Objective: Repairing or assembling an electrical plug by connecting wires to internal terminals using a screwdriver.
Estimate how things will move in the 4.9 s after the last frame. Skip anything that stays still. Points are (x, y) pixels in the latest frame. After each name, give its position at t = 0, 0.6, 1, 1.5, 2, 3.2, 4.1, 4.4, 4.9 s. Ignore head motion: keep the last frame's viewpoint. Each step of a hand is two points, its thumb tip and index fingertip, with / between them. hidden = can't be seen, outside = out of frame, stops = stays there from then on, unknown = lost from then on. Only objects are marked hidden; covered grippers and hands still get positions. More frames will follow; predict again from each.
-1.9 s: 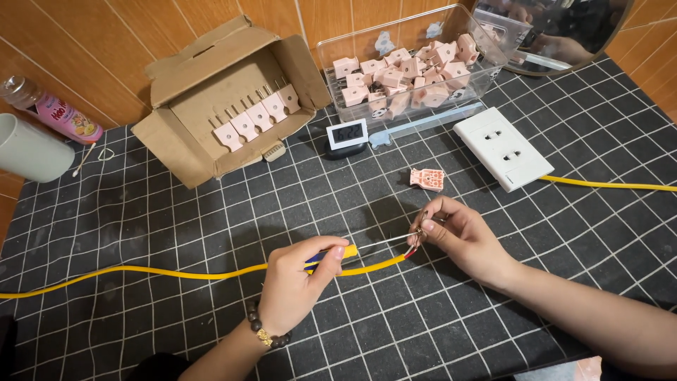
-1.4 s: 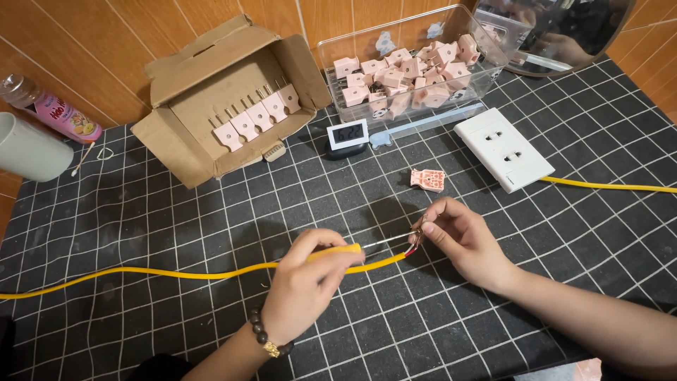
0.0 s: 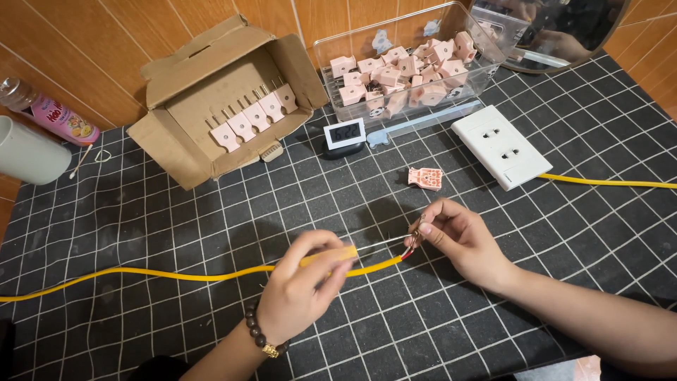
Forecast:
yellow and blue screwdriver: (346, 253) (352, 258) (356, 260) (346, 243) (352, 277) (341, 272) (350, 285) stops
left hand: (341, 264)/(349, 253) (352, 269)/(357, 257) (361, 267)/(365, 255) (344, 251)/(350, 235) (359, 267)/(356, 265) (349, 257)/(349, 255) (361, 270)/(358, 268) stops
right hand: (423, 230)/(424, 228) (422, 227)/(422, 227) (421, 230)/(421, 230) (422, 223)/(422, 225) (430, 218)/(420, 212) (429, 219)/(416, 206) (432, 214)/(424, 209) (428, 222)/(419, 215) (422, 235)/(415, 228)

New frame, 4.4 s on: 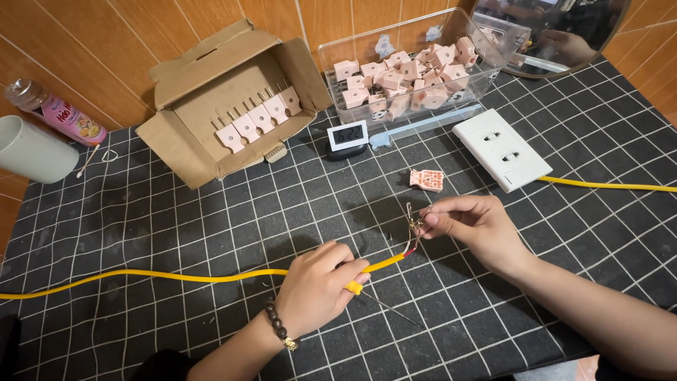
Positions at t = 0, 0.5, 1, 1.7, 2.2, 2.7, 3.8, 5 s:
yellow and blue screwdriver: (355, 288) (357, 286) (355, 284) (351, 279) (334, 241) (337, 249) (354, 248) (355, 251)
left hand: (365, 274)/(363, 271) (364, 272)/(362, 270) (363, 271)/(363, 268) (362, 274)/(358, 256) (336, 248)/(341, 230) (337, 253)/(342, 247) (348, 258)/(350, 244) (352, 270)/(353, 242)
right hand: (430, 222)/(422, 216) (424, 235)/(417, 228) (422, 234)/(414, 231) (424, 237)/(414, 233) (425, 229)/(415, 226) stops

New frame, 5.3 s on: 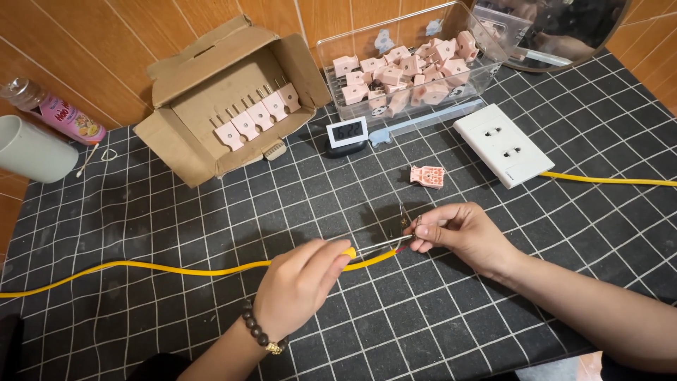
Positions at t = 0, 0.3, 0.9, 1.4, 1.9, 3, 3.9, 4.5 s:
yellow and blue screwdriver: (348, 253) (351, 255) (323, 231) (293, 219) stops
yellow cable with metal prongs: (243, 267) (244, 266) (238, 268) (239, 270) (235, 262) (225, 273) (229, 278) (232, 279)
pink plug casing base half: (427, 176) (427, 176) (427, 176) (427, 176) (429, 173) (393, 188) (390, 201) (390, 205)
left hand: (348, 261)/(349, 243) (352, 265)/(347, 237) (325, 231)/(325, 221) (359, 262)/(364, 254) (332, 233)/(335, 227) (340, 246)/(349, 228) (338, 252)/(358, 237) (339, 253)/(359, 239)
right hand: (418, 232)/(411, 229) (417, 233)/(411, 231) (416, 228)/(410, 223) (422, 214)/(421, 192) (432, 188)/(440, 161) (395, 192)/(383, 183) (390, 214)/(373, 191) (385, 219)/(373, 206)

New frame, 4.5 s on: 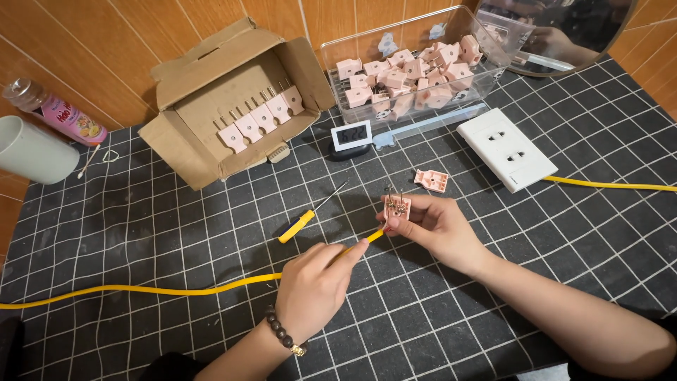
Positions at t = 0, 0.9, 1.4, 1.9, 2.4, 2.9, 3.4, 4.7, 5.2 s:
yellow cable with metal prongs: (239, 283) (241, 291) (234, 306) (233, 309) (230, 309) (334, 314) (229, 303) (234, 302) (235, 298)
pink plug casing base half: (397, 210) (394, 215) (376, 264) (374, 271) (376, 262) (376, 263) (381, 252) (381, 262) (378, 257)
pink plug casing cover half: (432, 180) (432, 180) (432, 180) (432, 180) (432, 180) (438, 183) (337, 238) (374, 262) (372, 257)
left hand: (345, 256)/(365, 243) (348, 267)/(371, 251) (360, 255)/(367, 244) (364, 261)/(368, 255) (353, 237)/(357, 217) (424, 195)/(436, 183) (333, 241)/(337, 217) (382, 284)/(374, 257) (378, 277)/(374, 252)
right hand: (391, 223)/(379, 210) (394, 214)/(377, 207) (371, 264)/(357, 273) (366, 272)/(361, 284) (368, 265)/(363, 270) (363, 267)/(358, 268) (371, 246)/(363, 255) (371, 259)/(370, 271) (378, 273)/(365, 267)

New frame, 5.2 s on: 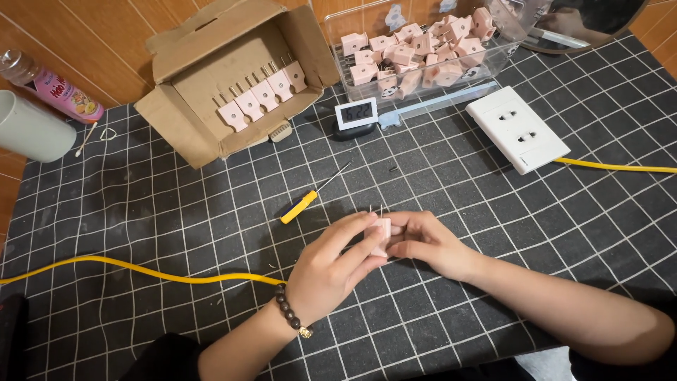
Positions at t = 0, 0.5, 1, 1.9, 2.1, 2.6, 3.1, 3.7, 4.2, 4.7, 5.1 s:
yellow and blue screwdriver: (309, 197) (309, 197) (309, 197) (309, 197) (309, 197) (309, 197) (309, 197) (309, 197) (310, 184) (341, 233) (344, 232)
yellow cable with metal prongs: (239, 275) (239, 277) (233, 282) (238, 293) (236, 287) (239, 264) (238, 267) (235, 269) (228, 252) (241, 246) (245, 244)
pink plug casing base half: (385, 236) (393, 240) (382, 248) (380, 329) (383, 298) (386, 219) (383, 230) (380, 229) (403, 187) stops
pink plug casing cover half: (379, 236) (388, 240) (381, 255) (381, 325) (384, 294) (385, 224) (380, 233) (379, 233) (401, 190) (398, 192) (396, 193)
left hand: (384, 256)/(381, 231) (391, 267)/(386, 244) (368, 247)/(378, 230) (337, 244)/(359, 225) (335, 249)/(356, 234) (370, 239)/(372, 231) (372, 244)/(373, 224) (356, 227)/(358, 209) (301, 196)/(308, 180) (343, 235)/(343, 228) (346, 235)/(343, 229)
right hand: (384, 252)/(370, 246) (374, 259)/(371, 250) (371, 274)/(367, 262) (386, 320)/(362, 307) (386, 304)/(367, 278) (379, 246)/(367, 218) (373, 255)/(360, 225) (374, 252)/(363, 221) (396, 201)/(387, 181) (393, 204)/(383, 189) (392, 207)/(382, 190)

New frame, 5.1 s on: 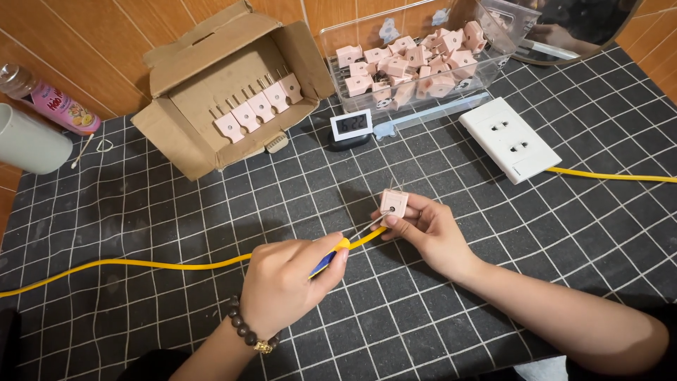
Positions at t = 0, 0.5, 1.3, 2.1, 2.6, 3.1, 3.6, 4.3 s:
left hand: (343, 248)/(340, 242) (337, 255)/(353, 242) (342, 253)/(334, 251) (351, 259)/(345, 251) (351, 256)/(352, 240) (351, 257)/(351, 254) (348, 257)/(340, 246) (342, 254)/(330, 234)
right hand: (388, 219)/(378, 201) (385, 227)/(377, 203) (386, 224)/(376, 203) (384, 228)/(377, 201) (384, 228)/(376, 204) stops

